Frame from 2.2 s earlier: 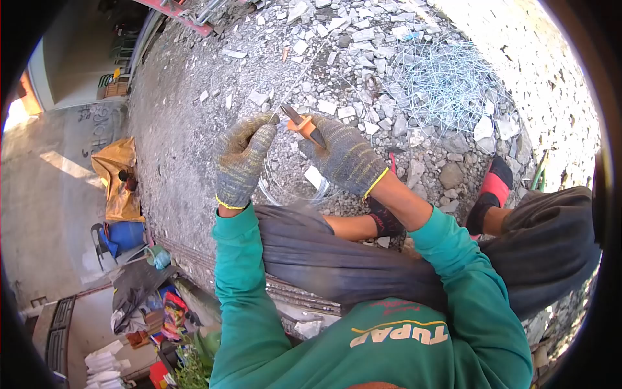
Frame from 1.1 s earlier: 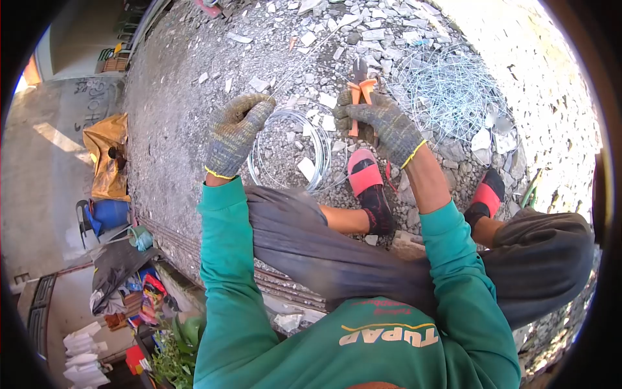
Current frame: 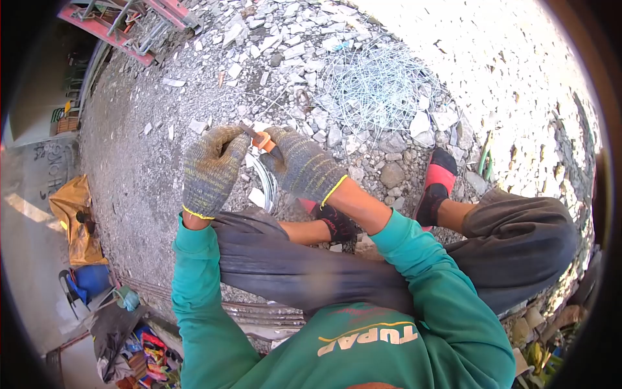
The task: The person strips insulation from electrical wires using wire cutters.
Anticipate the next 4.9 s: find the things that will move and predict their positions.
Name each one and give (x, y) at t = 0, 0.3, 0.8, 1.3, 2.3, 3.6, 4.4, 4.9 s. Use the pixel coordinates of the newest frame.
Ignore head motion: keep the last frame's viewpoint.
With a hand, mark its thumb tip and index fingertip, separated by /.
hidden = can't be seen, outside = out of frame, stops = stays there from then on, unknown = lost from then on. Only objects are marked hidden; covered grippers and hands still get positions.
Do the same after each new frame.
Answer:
orange-handled wire cutters: (261, 141) (288, 124) (324, 101) (269, 133) (286, 117) (288, 125) (326, 128) (300, 115)
long thin silver wire: (259, 117) (262, 124) (265, 110) (251, 107) (232, 117) (249, 139) (146, 111) (217, 106)
left hand: (243, 142)/(240, 133) (253, 142)/(250, 131) (239, 136)/(236, 127) (239, 127)/(239, 122) (205, 145)/(206, 140) (234, 152)/(234, 143) (102, 172)/(95, 173) (157, 107)/(167, 102)
right hand: (271, 157)/(266, 140) (278, 138)/(282, 135) (311, 114)/(319, 122) (272, 151)/(275, 135) (279, 125)/(275, 126) (278, 133)/(283, 131) (320, 144)/(327, 142) (284, 125)/(288, 131)

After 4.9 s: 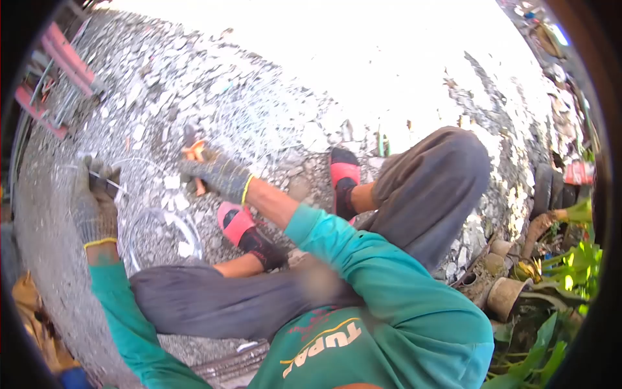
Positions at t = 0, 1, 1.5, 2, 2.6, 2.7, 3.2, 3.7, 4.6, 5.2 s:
orange-handled wire cutters: (195, 153) (185, 86) (234, 86) (241, 103) (185, 140) (185, 138) (167, 148) (164, 154) (190, 143) (184, 143)
long thin silver wire: (126, 161) (157, 139) (164, 114) (163, 114) (159, 126) (161, 126) (139, 152) (140, 155) (146, 126) (166, 133)
left hand: (79, 169)/(86, 164) (148, 147)/(147, 155) (129, 147)/(129, 148) (136, 137)/(138, 130) (141, 140)/(142, 135) (143, 141)/(144, 136) (123, 165)/(126, 160) (121, 164)/(126, 159) (128, 144)/(131, 146) (158, 142)/(161, 142)
right hand: (183, 164)/(188, 170) (159, 101)/(164, 105) (216, 82)/(215, 86) (229, 107)/(227, 111) (186, 157)/(189, 149) (186, 156)/(189, 150) (172, 167)/(176, 155) (169, 176)/(169, 162) (198, 159)/(198, 141) (185, 160)/(187, 144)

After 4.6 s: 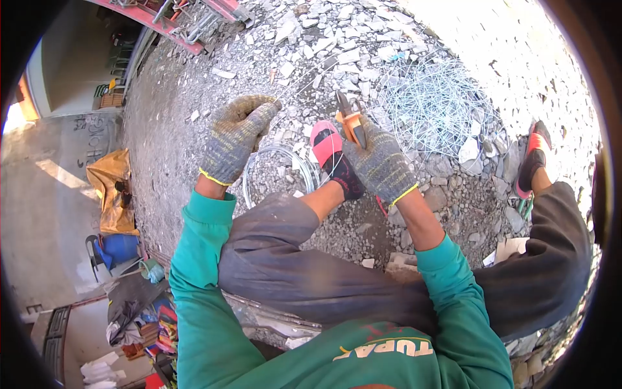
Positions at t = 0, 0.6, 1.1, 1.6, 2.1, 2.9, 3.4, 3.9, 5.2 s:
orange-handled wire cutters: (349, 120) (342, 123) (397, 109) (397, 104) (378, 115) (335, 133) (390, 106) (328, 135) (369, 112)
long thin silver wire: (299, 90) (325, 107) (327, 109) (326, 111) (320, 98) (302, 132) (304, 98) (313, 122) (335, 130)
left hand: (274, 106)/(277, 106) (313, 116)/(315, 114) (290, 131)/(291, 131) (293, 127)/(294, 129) (290, 123)/(290, 122) (280, 129)/(284, 126) (273, 125)/(277, 122) (298, 131)/(298, 129) (318, 140)/(317, 138)
right hand: (352, 141)/(357, 120) (339, 144)/(346, 123) (383, 118)/(386, 130) (383, 112)/(387, 127) (371, 133)/(377, 131) (324, 165)/(323, 156) (386, 115)/(363, 108) (326, 154)/(332, 135) (358, 126)/(350, 116)

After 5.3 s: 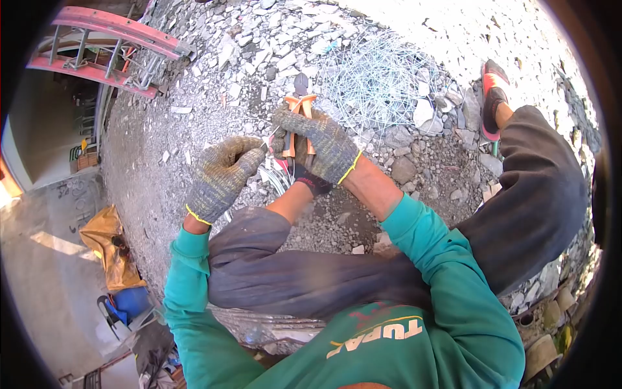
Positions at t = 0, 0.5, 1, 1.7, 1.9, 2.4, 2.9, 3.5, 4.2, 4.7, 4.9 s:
orange-handled wire cutters: (300, 105) (278, 129) (258, 147) (256, 148) (259, 145) (258, 150) (293, 104) (260, 150) (313, 105) (343, 99) (310, 118)
long thin silver wire: (273, 133) (230, 126) (238, 128) (234, 129) (239, 117) (231, 136) (230, 122) (250, 130) (253, 129) (255, 122) (245, 120)
left hand: (259, 152)/(261, 148) (208, 144)/(212, 139) (225, 148)/(228, 141) (225, 148)/(226, 139) (225, 144)/(228, 136) (223, 149)/(225, 140) (207, 150)/(211, 148) (232, 147)/(235, 143) (227, 151)/(231, 149) (233, 140)/(233, 136) (223, 136)/(223, 132)
right hand: (287, 117)/(282, 111) (278, 144)/(284, 135) (258, 163)/(256, 143) (261, 161)/(260, 142) (261, 158)/(261, 140) (260, 161)/(260, 148) (299, 94)/(279, 110) (266, 165)/(259, 140) (299, 117)/(307, 118) (337, 112)/(346, 112) (308, 137)/(315, 130)

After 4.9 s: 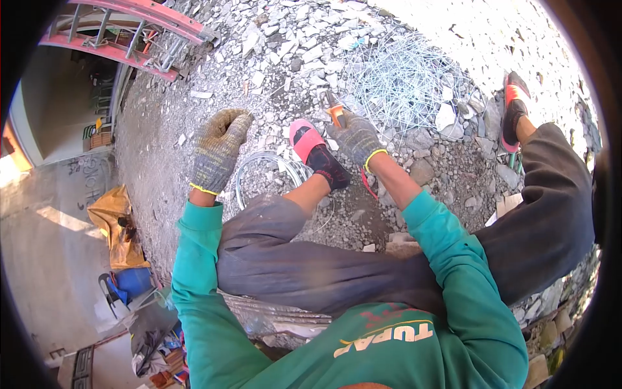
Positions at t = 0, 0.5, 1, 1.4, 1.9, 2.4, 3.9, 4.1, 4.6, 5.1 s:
orange-handled wire cutters: (335, 111) (286, 134) (289, 133) (281, 142) (324, 91) (304, 131) (350, 87) (353, 86) (348, 91) (351, 92)
long thin silver wire: (272, 105) (281, 108) (265, 108) (270, 116) (258, 106) (265, 103) (286, 107) (284, 110) (275, 115) (281, 110)
left hand: (249, 118)/(249, 115) (262, 123)/(262, 118) (249, 126)/(249, 121) (252, 131)/(253, 125) (234, 130)/(241, 127) (245, 125)/(246, 123) (260, 127)/(263, 128) (260, 129)/(263, 130) (249, 125)/(249, 125) (241, 126)/(246, 128)
right hand: (332, 129)/(339, 124) (285, 155)/(289, 132) (290, 153)/(293, 135) (282, 162)/(284, 140) (336, 96)/(299, 103) (310, 145)/(308, 125) (342, 93)/(350, 105) (346, 90)/(358, 98) (341, 105)/(350, 103) (347, 98)/(336, 99)

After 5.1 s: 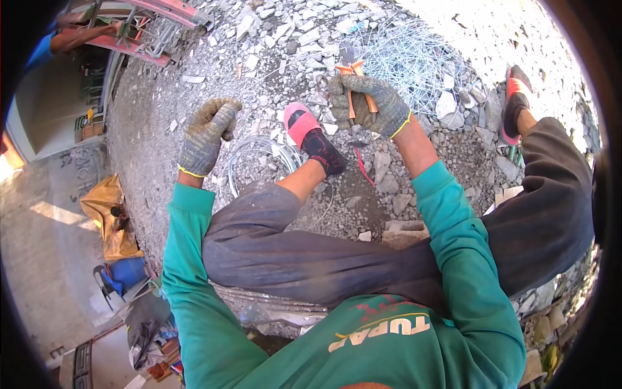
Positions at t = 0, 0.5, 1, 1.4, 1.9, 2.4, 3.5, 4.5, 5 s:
orange-handled wire cutters: (352, 73) (354, 55) (356, 79) (292, 109) (284, 112) (343, 70) (296, 112) (348, 97) (298, 107)
long thin silver wire: (277, 90) (266, 84) (268, 89) (270, 95) (267, 97) (257, 75) (288, 91) (272, 81) (273, 92)
left hand: (234, 107)/(239, 109) (235, 106)/(237, 109) (239, 96)/(239, 98) (256, 100)/(255, 100) (248, 107)/(252, 110) (229, 108)/(241, 109) (271, 102)/(274, 98) (251, 96)/(249, 96) (262, 98)/(260, 95)
right hand: (347, 79)/(336, 81) (352, 65)/(360, 67) (349, 94)/(352, 96) (288, 131)/(296, 119) (276, 132)/(290, 124) (363, 54)/(317, 61) (285, 125)/(297, 118) (345, 112)/(354, 110) (295, 128)/(303, 116)

